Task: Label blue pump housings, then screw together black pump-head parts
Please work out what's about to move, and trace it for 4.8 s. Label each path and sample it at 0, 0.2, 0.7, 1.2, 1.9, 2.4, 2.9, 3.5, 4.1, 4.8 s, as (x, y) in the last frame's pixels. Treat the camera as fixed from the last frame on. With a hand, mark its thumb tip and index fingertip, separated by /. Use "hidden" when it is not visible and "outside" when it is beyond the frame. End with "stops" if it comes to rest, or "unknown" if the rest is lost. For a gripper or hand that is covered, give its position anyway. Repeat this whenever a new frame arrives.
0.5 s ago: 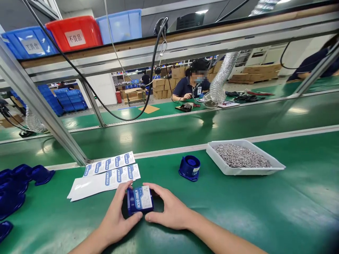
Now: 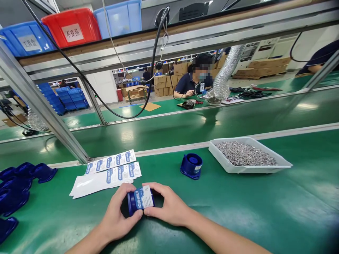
blue pump housing: (140, 200) (140, 202) (141, 205) (141, 206) (141, 205) (142, 206) (143, 207) (144, 212) (146, 215) (147, 216)
left hand: (138, 208)/(136, 193) (138, 209)/(137, 195) (142, 212)/(138, 200) (143, 214)/(138, 203) (144, 213)/(136, 196) (147, 213)/(137, 199) (146, 214)/(139, 199) (147, 205)/(142, 199) (146, 200)/(144, 191) (139, 196)/(139, 192)
right hand: (145, 215)/(141, 187) (145, 217)/(141, 189) (144, 219)/(142, 193) (145, 220)/(143, 195) (147, 224)/(143, 196) (149, 221)/(144, 196) (149, 217)/(144, 198) (149, 209)/(147, 197) (147, 200)/(146, 199) (144, 217)/(143, 204)

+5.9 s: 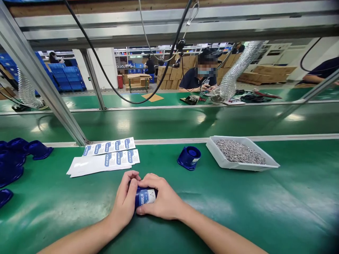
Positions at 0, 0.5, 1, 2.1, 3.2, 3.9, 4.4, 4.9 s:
blue pump housing: (144, 198) (145, 207) (146, 203) (138, 202) (143, 186) (140, 187) stops
left hand: (134, 177)/(139, 176) (139, 183)/(142, 179) (139, 184)/(142, 175) (136, 175)/(139, 169) (134, 182)/(138, 170) (139, 183)/(139, 176) (141, 184)/(139, 174) (149, 202)/(135, 166)
right hand: (138, 217)/(134, 192) (138, 204)/(139, 197) (138, 218)/(134, 204) (156, 219)/(141, 182) (156, 192)/(143, 168) (147, 194)/(145, 165) (146, 189)/(146, 164) (147, 188)/(145, 164)

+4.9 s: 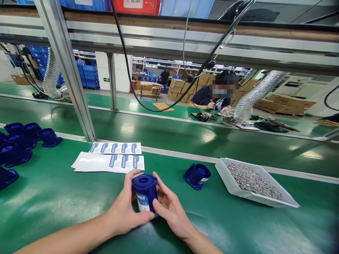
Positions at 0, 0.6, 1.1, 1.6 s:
blue pump housing: (145, 194) (146, 189) (179, 177) (201, 173)
left hand: (153, 214)/(142, 172) (150, 198)/(141, 172) unknown
right hand: (154, 198)/(152, 172) (148, 214)/(159, 171) (170, 181)/(174, 160) (171, 177)/(167, 163)

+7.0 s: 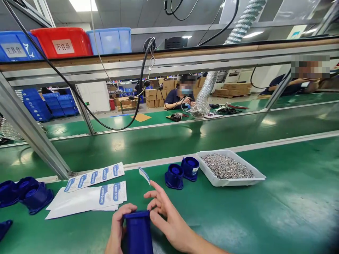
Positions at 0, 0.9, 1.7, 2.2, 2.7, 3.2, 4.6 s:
blue pump housing: (139, 233) (140, 243) (139, 234) (132, 221) (130, 217) (129, 219) (128, 221)
blue and white label: (145, 176) (142, 178) (150, 172) (144, 193) (144, 207) (144, 214) (142, 222)
left hand: (140, 234)/(131, 210) outside/(138, 217) outside/(132, 211) (143, 236)/(128, 201) (137, 235)/(128, 198) (136, 235)/(128, 199) (131, 239)/(131, 199)
right hand: (151, 210)/(149, 183) (146, 219)/(147, 186) (148, 217)/(154, 182) (150, 211)/(151, 198) (150, 204)/(154, 211) (149, 206)/(156, 216) (147, 212)/(154, 224)

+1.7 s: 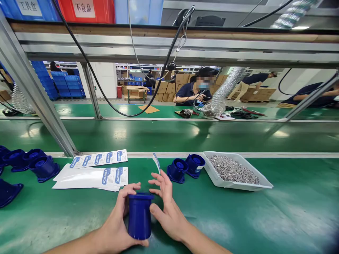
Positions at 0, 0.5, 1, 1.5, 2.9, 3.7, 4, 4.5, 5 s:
blue pump housing: (140, 215) (133, 203) (131, 199) (131, 200) stops
blue and white label: (157, 162) (149, 180) (147, 193) (146, 199) (143, 205) stops
left hand: (147, 249)/(135, 194) (142, 217)/(131, 185) (136, 215)/(131, 182) (135, 215)/(132, 183) (130, 217)/(134, 184) stops
right hand: (151, 202)/(159, 172) (153, 198)/(155, 186) (154, 191)/(155, 197) (153, 192)/(157, 202) (150, 198)/(154, 209) stops

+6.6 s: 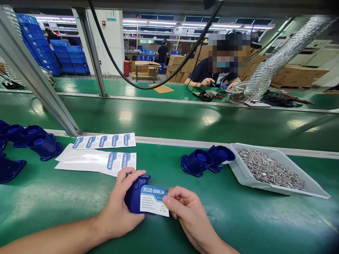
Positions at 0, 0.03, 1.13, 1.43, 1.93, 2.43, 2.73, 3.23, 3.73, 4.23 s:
blue and white label: (155, 200) (155, 200) (163, 194) (156, 200) stops
right hand: (162, 195)/(166, 205) (162, 195)/(166, 205) (172, 191)/(175, 203) (165, 196)/(168, 205) (163, 197)/(167, 205) stops

